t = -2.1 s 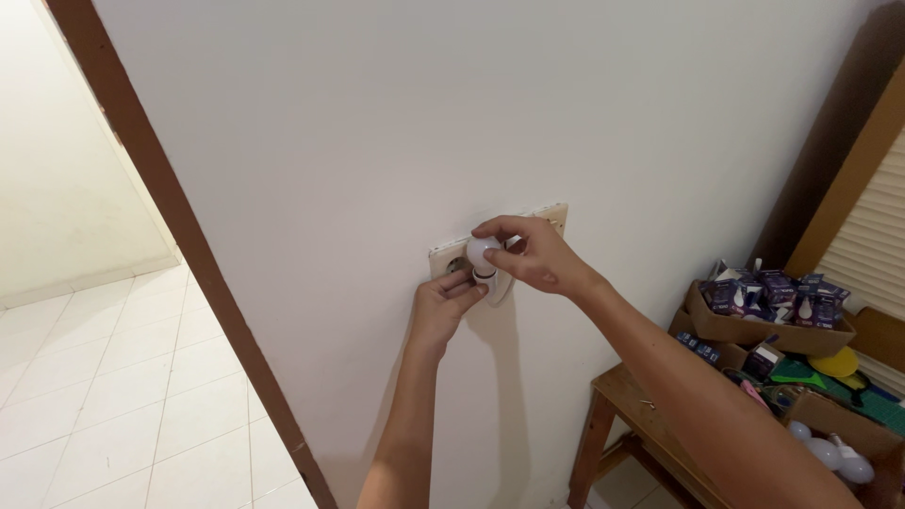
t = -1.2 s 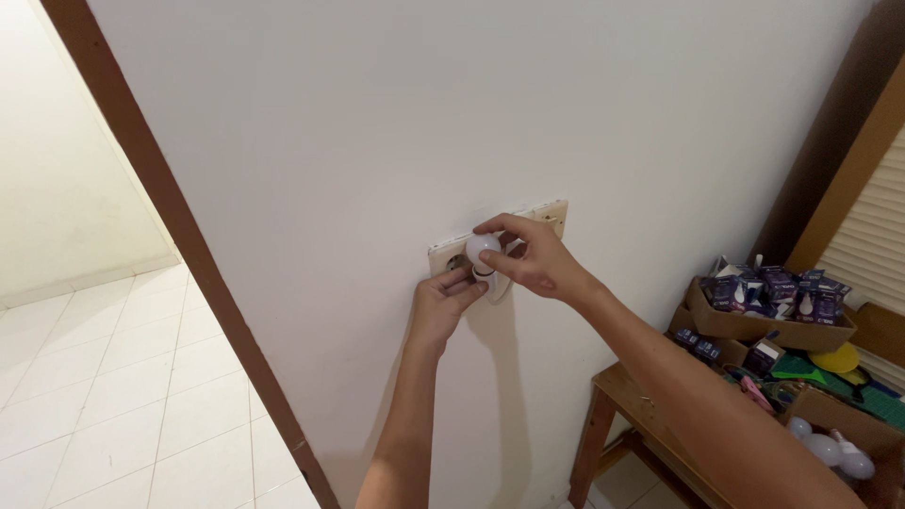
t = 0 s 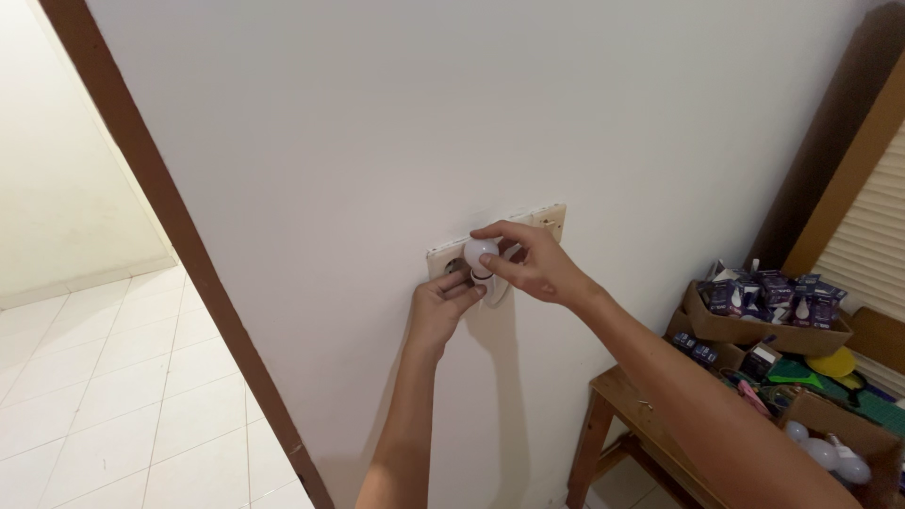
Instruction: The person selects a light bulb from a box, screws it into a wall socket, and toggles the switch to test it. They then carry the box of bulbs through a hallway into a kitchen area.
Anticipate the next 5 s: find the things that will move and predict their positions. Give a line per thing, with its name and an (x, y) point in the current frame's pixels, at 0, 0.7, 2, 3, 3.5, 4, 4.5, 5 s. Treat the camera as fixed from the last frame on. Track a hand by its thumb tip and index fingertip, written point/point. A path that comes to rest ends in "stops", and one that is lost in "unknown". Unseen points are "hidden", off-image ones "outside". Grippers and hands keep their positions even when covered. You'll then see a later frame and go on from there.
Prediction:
left hand: (482, 290)/(477, 270) (482, 290)/(477, 271) (484, 290)/(478, 270) (483, 290)/(476, 278) (475, 293)/(442, 248) (478, 297)/(443, 258) (473, 292)/(427, 248) (474, 290)/(427, 247)
right hand: (484, 259)/(474, 239) (485, 257)/(472, 240) (480, 257)/(474, 238) (499, 237)/(493, 214) (517, 259)/(513, 217) (514, 269)/(507, 229) (510, 260)/(501, 221) (509, 260)/(500, 221)

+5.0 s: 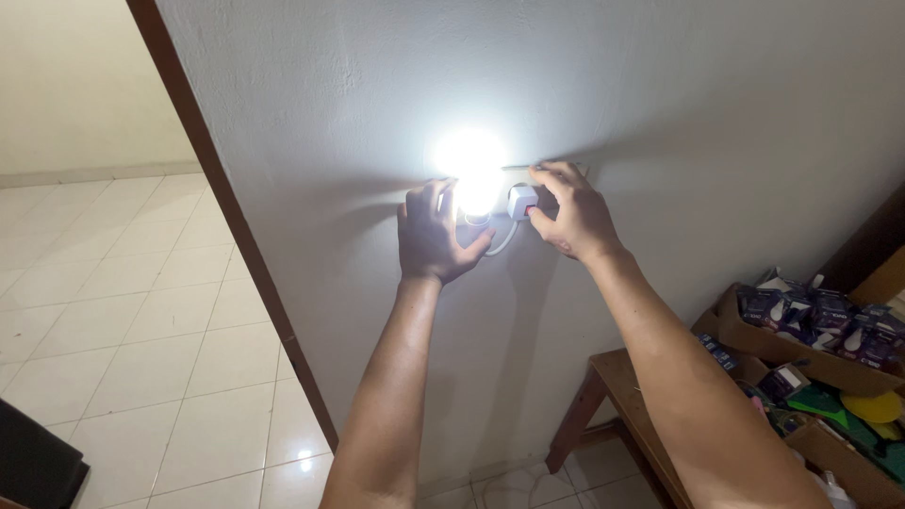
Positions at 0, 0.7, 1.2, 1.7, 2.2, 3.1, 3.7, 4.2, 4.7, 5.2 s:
left hand: (491, 232)/(455, 182) (491, 226)/(462, 183) (493, 222)/(465, 180) (495, 223)/(466, 179) (495, 226)/(458, 177) (488, 227)/(459, 179) (487, 224)/(464, 216) (487, 224)/(467, 213) (490, 226)/(462, 189) (487, 224)/(474, 211)

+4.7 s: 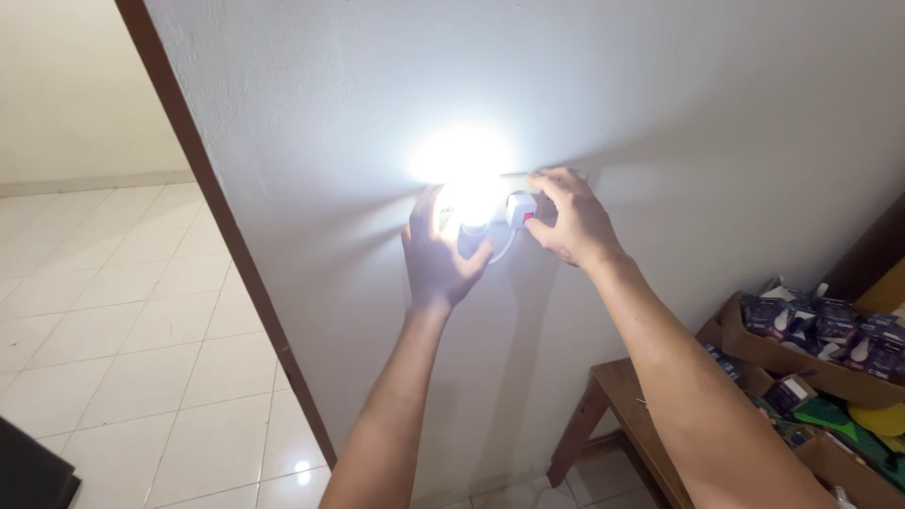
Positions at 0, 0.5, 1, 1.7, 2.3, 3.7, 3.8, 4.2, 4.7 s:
left hand: (490, 241)/(462, 203) (488, 239)/(475, 225) (489, 241)/(472, 223) (488, 243)/(470, 224) (489, 241)/(473, 224) (488, 243)/(479, 226) (487, 244)/(476, 227) (486, 245)/(469, 227) (490, 241)/(472, 221)

